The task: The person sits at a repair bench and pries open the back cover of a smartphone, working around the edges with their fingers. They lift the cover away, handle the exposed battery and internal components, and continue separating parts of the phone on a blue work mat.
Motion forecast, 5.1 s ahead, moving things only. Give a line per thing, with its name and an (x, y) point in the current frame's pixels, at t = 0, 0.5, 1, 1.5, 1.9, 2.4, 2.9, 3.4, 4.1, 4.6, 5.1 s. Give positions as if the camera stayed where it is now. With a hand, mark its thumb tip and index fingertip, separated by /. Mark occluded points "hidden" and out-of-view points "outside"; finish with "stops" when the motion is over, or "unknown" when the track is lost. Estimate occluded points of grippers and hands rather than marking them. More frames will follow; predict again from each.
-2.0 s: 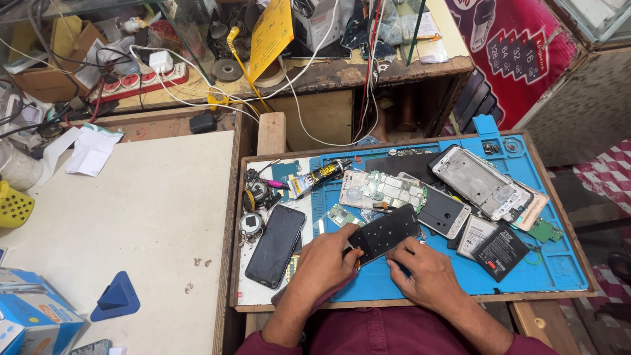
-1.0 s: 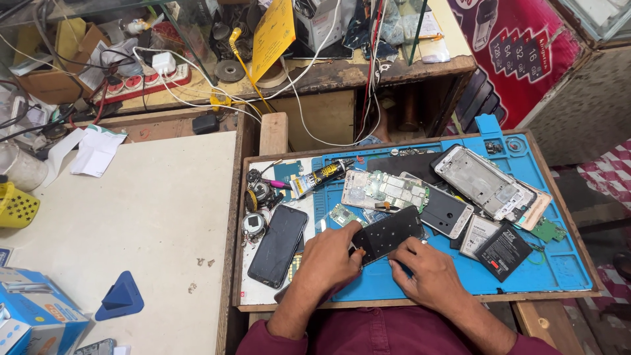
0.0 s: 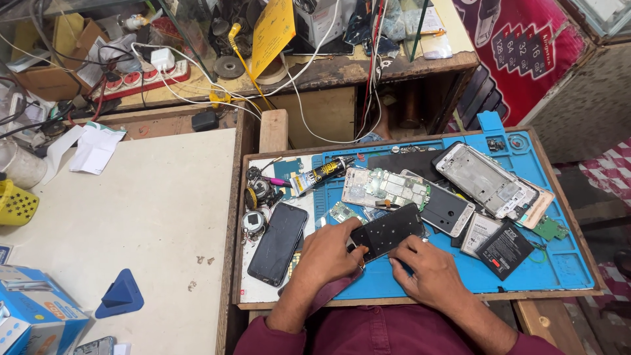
right hand: (392, 263)/(393, 259) (392, 263)/(393, 257) (392, 263)/(394, 258) (393, 263)/(393, 257) (392, 262)/(393, 257) (392, 262)/(394, 258) (393, 262)/(394, 258) (394, 263)/(394, 258) (396, 256)/(395, 244) (427, 238)/(428, 232) (426, 240)/(430, 236)

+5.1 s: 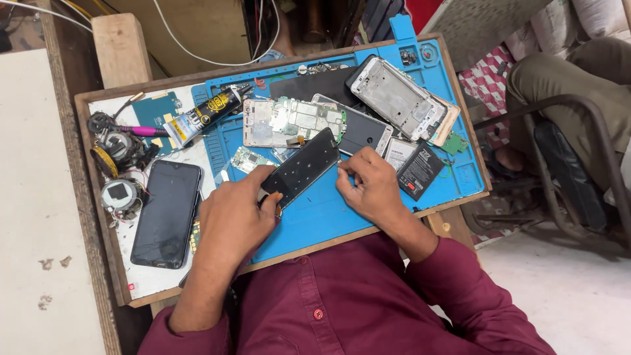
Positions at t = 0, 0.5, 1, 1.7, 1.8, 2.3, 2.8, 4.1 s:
black smartphone with attached display panel: (301, 168) (301, 169) (293, 162) (293, 163) (294, 162) (294, 163) (300, 154) (308, 154)
left hand: (276, 196)/(274, 171) (277, 198)/(276, 177) (270, 189)/(267, 167) (271, 189)/(268, 168) (271, 190)/(269, 167) (272, 191)/(269, 169) (278, 181)/(269, 162) (274, 183)/(274, 162)
right hand: (339, 173)/(342, 168) (314, 196)/(317, 193) (285, 209)/(289, 203) (287, 207)/(289, 202) (290, 202)/(294, 198) (308, 186)/(312, 180) (316, 174)/(318, 167) (303, 188)/(308, 184)

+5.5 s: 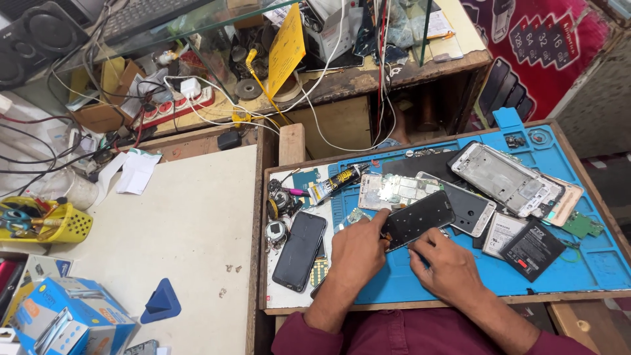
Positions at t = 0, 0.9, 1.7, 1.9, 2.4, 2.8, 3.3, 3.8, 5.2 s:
right hand: (411, 256)/(413, 250) (418, 250)/(417, 243) (414, 259)/(418, 256) (421, 255)/(427, 254) (412, 262)/(415, 259) (443, 243)/(446, 243) (441, 241)/(446, 240) (412, 263)/(415, 259) (408, 253)/(412, 249)

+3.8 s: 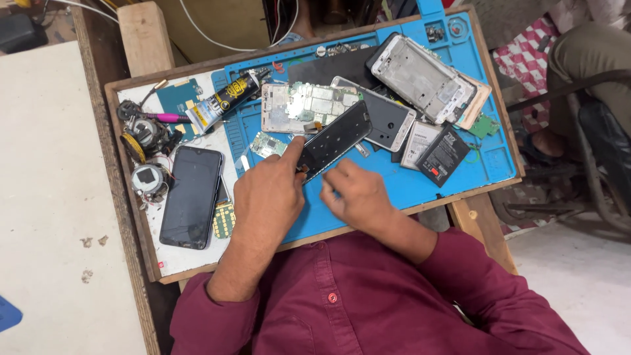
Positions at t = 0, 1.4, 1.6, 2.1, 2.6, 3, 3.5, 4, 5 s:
black smartphone with attached display panel: (334, 140) (326, 132) (326, 132) (327, 130) (326, 134) (327, 134) (318, 124) (300, 103) (322, 129)
left hand: (302, 175)/(298, 136) (296, 165)/(293, 128) (297, 165)/(293, 128) (296, 165)/(293, 129) (296, 166)/(295, 130) (296, 165)/(298, 129) (294, 161)/(285, 132) (298, 148)/(289, 124) (308, 163)/(305, 130)
right hand: (324, 184)/(327, 179) (318, 173)/(322, 168) (336, 156)/(340, 150) (325, 173)/(322, 164) (323, 176)/(322, 167) (326, 173)/(325, 167) (325, 175)/(324, 169) (332, 165)/(331, 158) (335, 162)/(336, 156)

